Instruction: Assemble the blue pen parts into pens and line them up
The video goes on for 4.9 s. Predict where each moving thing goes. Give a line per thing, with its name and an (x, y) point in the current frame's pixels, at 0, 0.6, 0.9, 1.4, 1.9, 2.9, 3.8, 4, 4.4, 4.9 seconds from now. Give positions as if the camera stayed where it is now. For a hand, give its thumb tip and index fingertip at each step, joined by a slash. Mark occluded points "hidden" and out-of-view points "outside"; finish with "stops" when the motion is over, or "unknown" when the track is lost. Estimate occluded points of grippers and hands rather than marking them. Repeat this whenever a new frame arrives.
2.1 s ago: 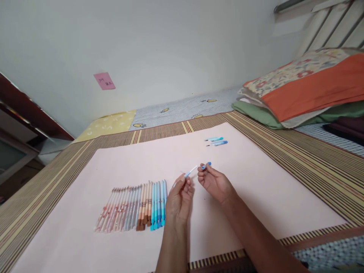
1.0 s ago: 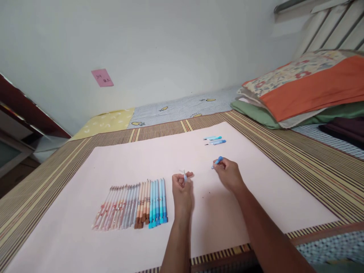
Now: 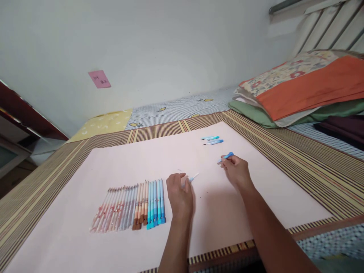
blue pen upper barrel with dark blue topper: (226, 158) (199, 166) (191, 171) (185, 171) (187, 176) (189, 174) (184, 176) (191, 177) stops
left hand: (186, 179)/(188, 176) (197, 177)/(193, 169) (191, 176)/(190, 171) (183, 172)/(181, 171) (188, 177)/(189, 175) (179, 172)/(180, 180) (180, 174)/(182, 174) (180, 174)/(181, 177) (178, 171)/(179, 188) (183, 178)/(185, 175)
right hand: (221, 158)/(220, 158) (200, 164)/(199, 162) (192, 168)/(190, 166) (192, 166)/(188, 170) (187, 172)/(184, 177) (189, 174)/(189, 175) (188, 175)/(187, 179) (187, 178)/(186, 180) (184, 182)/(183, 179) (187, 179)/(188, 181)

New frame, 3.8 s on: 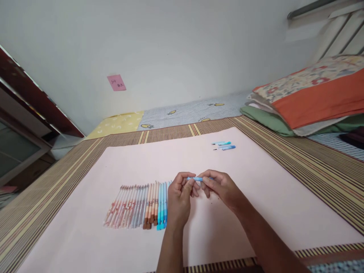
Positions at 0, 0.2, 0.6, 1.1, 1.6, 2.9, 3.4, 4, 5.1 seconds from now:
blue pen upper barrel with dark blue topper: (197, 179) (204, 181) (203, 185) (204, 183) (208, 183) (205, 184) (206, 181) (203, 178) (201, 181)
left hand: (194, 177)/(195, 177) (194, 177)/(194, 180) (191, 174)/(191, 191) (196, 181)/(198, 178) (194, 177)/(195, 182) (191, 175)/(191, 194) (193, 176)/(196, 190) (195, 179)/(196, 176) (203, 181)/(201, 179)
right hand: (202, 179)/(200, 182) (200, 181)/(199, 184) (197, 185)/(196, 182) (200, 182)/(201, 185) (198, 183)/(201, 184) (198, 187)/(200, 185) (201, 184)/(203, 182) (198, 180)/(201, 178) (200, 182)/(192, 177)

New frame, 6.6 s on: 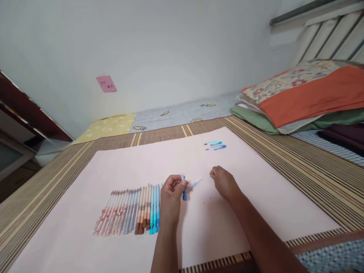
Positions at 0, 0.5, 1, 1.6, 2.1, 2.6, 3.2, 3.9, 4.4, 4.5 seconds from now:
blue pen upper barrel with dark blue topper: (184, 187) (189, 185) (194, 181) (193, 181) (193, 181) (194, 182) (193, 182) (185, 179) (216, 161) (223, 160)
left hand: (186, 179)/(184, 179) (193, 182)/(191, 182) (196, 184)/(195, 182) (197, 183)/(196, 182) (195, 183)/(195, 182) (196, 184)/(197, 183) (197, 183)/(194, 183) (185, 179)/(182, 176) (194, 181)/(188, 173) (193, 182)/(191, 176)
right hand: (216, 175)/(213, 179) (216, 176)/(212, 178) (205, 170)/(202, 169) (195, 176)/(195, 178) (195, 177)/(194, 178) (196, 179)/(197, 181) (196, 179)/(195, 180) (188, 183)/(185, 180) (210, 161)/(210, 163) (220, 157)/(222, 159)

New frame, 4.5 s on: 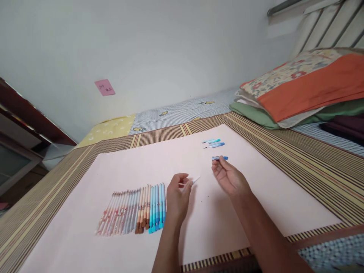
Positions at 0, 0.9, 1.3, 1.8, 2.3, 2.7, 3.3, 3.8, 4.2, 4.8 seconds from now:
blue pen upper barrel with dark blue topper: (220, 159) (208, 162) (206, 162) (200, 166) (199, 165) (203, 161) (207, 160) (201, 162) (199, 161) (205, 161)
left hand: (191, 181)/(188, 176) (190, 181)/(191, 183) (189, 182)/(191, 184) (191, 179)/(194, 186) (195, 181)/(192, 184) (190, 176)/(199, 186) (191, 176)/(199, 187) (190, 177)/(191, 186) (191, 178)/(191, 185) (193, 177)/(198, 186)
right hand: (216, 156)/(218, 158) (205, 160)/(205, 163) (200, 163)/(200, 164) (196, 172)/(195, 172) (191, 175)/(196, 178) (196, 167)/(203, 176) (198, 166)/(205, 174) (193, 170)/(194, 176) (193, 170)/(194, 175) (197, 167)/(203, 174)

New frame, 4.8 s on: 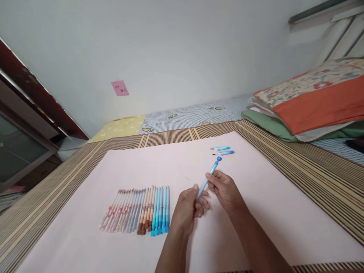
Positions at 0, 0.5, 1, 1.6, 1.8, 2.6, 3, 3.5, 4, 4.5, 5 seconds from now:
blue pen upper barrel with dark blue topper: (214, 168) (211, 170) (214, 168) (212, 165) (213, 167) (205, 172) (201, 173) (196, 175) (204, 176) (203, 175) (206, 175)
light blue pen lower barrel with white refill: (201, 190) (198, 190) (202, 185) (202, 193) (206, 197) (202, 202) (198, 195) (197, 197) (201, 202) (199, 202) (198, 196)
left hand: (201, 183)/(205, 193) (207, 188)/(201, 187) (201, 184)/(201, 192) (202, 187)/(207, 197) (206, 188)/(214, 198) (205, 189)/(210, 201) (204, 191)/(199, 185) (198, 182)/(194, 188) (201, 183)/(204, 190) (203, 186)/(204, 192) (205, 189)/(201, 189)
right hand: (206, 173)/(211, 182) (204, 173)/(208, 182) (206, 174)/(208, 180) (214, 173)/(204, 168) (211, 175)/(205, 176) (200, 182)/(208, 186) (194, 185)/(205, 188) (194, 193)/(201, 190) (198, 184)/(202, 187) (201, 183)/(199, 185) (198, 183)/(205, 188)

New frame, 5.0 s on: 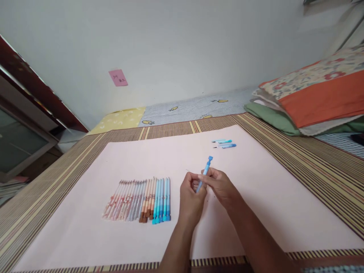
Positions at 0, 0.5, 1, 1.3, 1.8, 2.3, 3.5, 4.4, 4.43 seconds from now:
blue pen upper barrel with dark blue topper: (207, 167) (208, 173) (203, 186) (204, 184) (198, 183) (194, 183) (204, 193) (206, 163) (206, 162)
light blue pen lower barrel with white refill: (199, 187) (198, 184) (190, 188) (182, 179) (183, 179) (182, 178) (190, 183) (195, 186) (195, 186)
left hand: (206, 181)/(202, 181) (203, 183)/(200, 186) (196, 185)/(189, 184) (187, 177)/(184, 177) (191, 178)/(188, 176) (185, 172)/(186, 174) (194, 176)/(194, 176) (197, 176)/(192, 182) (198, 176)/(192, 182)
right hand: (199, 175)/(205, 179) (212, 171)/(209, 160) (202, 185)/(202, 193) (202, 184)/(204, 189) (199, 183)/(203, 190) (197, 182)/(203, 192) (199, 181)/(200, 191) (209, 169)/(210, 173) (208, 168)/(210, 174)

